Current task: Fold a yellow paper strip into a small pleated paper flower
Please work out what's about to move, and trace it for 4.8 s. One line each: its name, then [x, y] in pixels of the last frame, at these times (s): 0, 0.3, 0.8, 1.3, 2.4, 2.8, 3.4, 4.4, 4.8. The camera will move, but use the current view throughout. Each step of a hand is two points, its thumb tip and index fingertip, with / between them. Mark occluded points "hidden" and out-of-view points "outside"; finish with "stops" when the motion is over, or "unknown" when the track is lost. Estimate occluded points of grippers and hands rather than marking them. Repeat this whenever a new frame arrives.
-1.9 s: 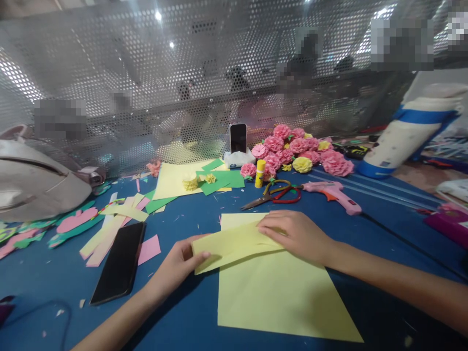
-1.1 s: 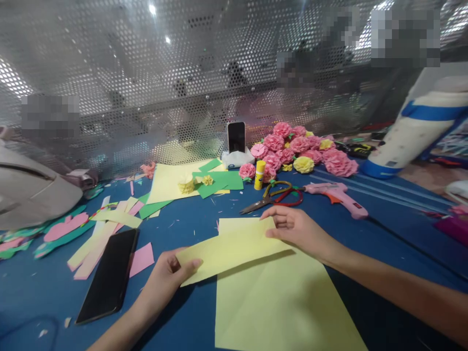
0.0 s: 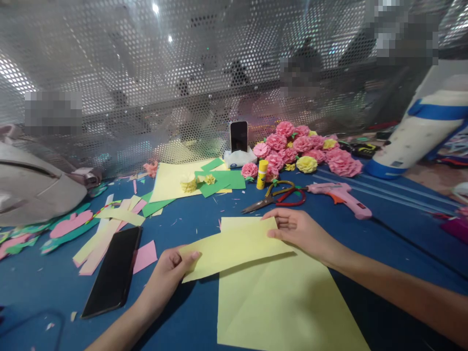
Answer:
wide yellow paper strip: [234, 249] [234, 249] [234, 248] [234, 250] [237, 258] [240, 267] [240, 270] [241, 264] [247, 271]
left hand: [203, 251]/[175, 277] [205, 253]/[194, 274] [204, 252]/[191, 274] [202, 251]/[200, 271] [197, 262]/[211, 262] [194, 270]/[212, 265] [204, 265]/[204, 274] [244, 244]/[242, 254] [211, 261]/[206, 273]
right hand: [265, 232]/[263, 221] [265, 232]/[262, 221] [265, 232]/[262, 222] [265, 232]/[265, 223] [273, 237]/[264, 240] [277, 246]/[271, 253] [271, 246]/[269, 246] [264, 246]/[272, 248] [281, 240]/[290, 242]

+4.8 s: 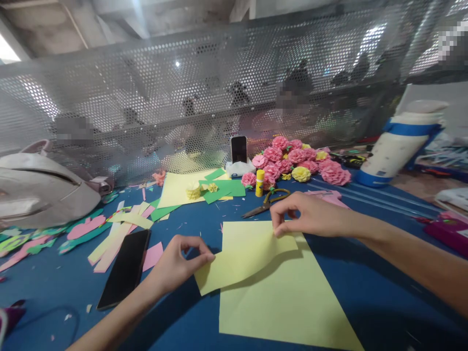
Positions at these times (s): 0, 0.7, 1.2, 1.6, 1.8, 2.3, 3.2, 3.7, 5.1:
wide yellow paper strip: [244, 260] [242, 252] [200, 225] [196, 219] [196, 209] [210, 221] [251, 270] [250, 268] [244, 269]
narrow yellow paper strip: hidden hidden hidden [192, 237] [201, 239] [213, 232] stops
left hand: [214, 253]/[210, 264] [206, 233]/[210, 232] [211, 211]/[211, 219] [202, 204]/[205, 200] [197, 206]/[198, 191] [209, 223]/[212, 197] [223, 261]/[229, 264] [225, 265]/[233, 264] [223, 266]/[236, 252]
right hand: [272, 233]/[280, 235] [270, 225]/[272, 229] [226, 196]/[221, 182] [223, 208]/[222, 196] [224, 210]/[223, 198] [224, 207]/[219, 200] [262, 248]/[260, 254] [267, 252]/[257, 255] [264, 254]/[253, 255]

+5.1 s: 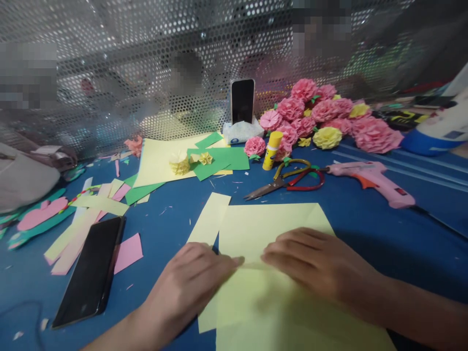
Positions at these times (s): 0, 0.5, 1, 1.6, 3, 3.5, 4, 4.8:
wide yellow paper strip: [252, 288] [256, 291] [255, 290] [260, 289] [250, 289] [249, 288] [248, 290] [242, 294]
left hand: [220, 279]/[241, 261] [224, 269]/[239, 270] [229, 277]/[236, 273] [196, 293]/[211, 281] [195, 274]/[204, 274] [226, 268]/[235, 266] [220, 264]/[239, 269] [223, 285]/[233, 271]
right hand: [283, 265]/[264, 261] [276, 253]/[265, 262] [280, 269]/[262, 264] [331, 268]/[308, 256] [268, 255]/[269, 259] [258, 256]/[259, 263] [267, 265]/[254, 265] [249, 305]/[241, 265]

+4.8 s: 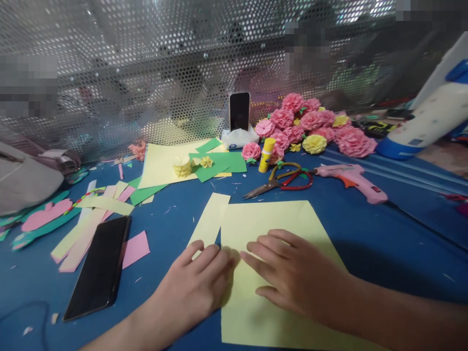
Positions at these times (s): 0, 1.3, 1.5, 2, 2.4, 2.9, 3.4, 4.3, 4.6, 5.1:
wide yellow paper strip: [244, 279] [248, 281] [248, 281] [248, 278] [252, 271] [256, 273] [259, 269] [255, 248] [245, 256] [249, 264]
left hand: [227, 271]/[235, 259] [196, 288]/[211, 269] [197, 287]/[212, 268] [212, 289]/[215, 269] [203, 261]/[202, 276] [202, 263]/[211, 268] [252, 261]/[256, 256] [252, 235]/[253, 242] [230, 244]/[221, 261] [242, 245]/[251, 249]
right hand: [250, 289]/[242, 254] [281, 262]/[272, 250] [284, 260]/[272, 249] [278, 265]/[271, 249] [277, 232]/[282, 242] [289, 232]/[287, 242] [275, 218]/[258, 198] [279, 201]/[276, 197] [281, 236]/[283, 235] [277, 241]/[277, 243]

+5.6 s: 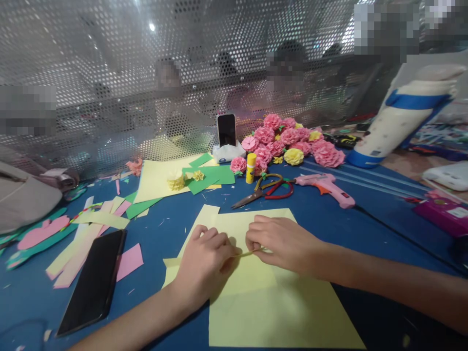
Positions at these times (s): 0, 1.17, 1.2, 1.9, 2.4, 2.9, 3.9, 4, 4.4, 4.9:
wide yellow paper strip: [234, 272] [245, 231] [245, 230] [243, 232] [229, 234] [228, 258] [230, 263] [230, 263] [238, 265] [236, 265]
left hand: [233, 249]/[236, 256] [240, 243]/[242, 224] [240, 243]/[242, 224] [239, 245]/[242, 226] [221, 230]/[224, 234] [213, 246]/[218, 247] [230, 243]/[228, 250] [229, 244]/[231, 248] [229, 252]/[231, 250] [226, 257]/[231, 252]
right hand: [258, 250]/[257, 253] [238, 177]/[233, 168] [237, 177]/[233, 168] [238, 179]/[233, 170] [249, 197]/[245, 190] [258, 238]/[257, 239] [250, 237]/[254, 244] [252, 237]/[255, 244] [250, 249]/[240, 246] [283, 247]/[264, 237]

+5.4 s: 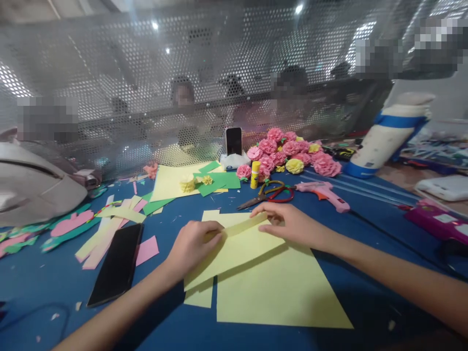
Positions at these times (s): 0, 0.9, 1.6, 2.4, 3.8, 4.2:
wide yellow paper strip: [233, 249] [233, 236] [238, 235] [240, 239] [244, 255] [240, 238]
left hand: [221, 232]/[225, 238] [186, 226]/[176, 207] [196, 241]/[200, 223] [201, 239]/[202, 222] [209, 260]/[201, 272] [248, 243]/[245, 246]
right hand: [257, 227]/[252, 217] [275, 215]/[285, 222] [274, 219]/[273, 217] [271, 219]/[272, 219] [275, 247]/[290, 254] [256, 214]/[263, 220]

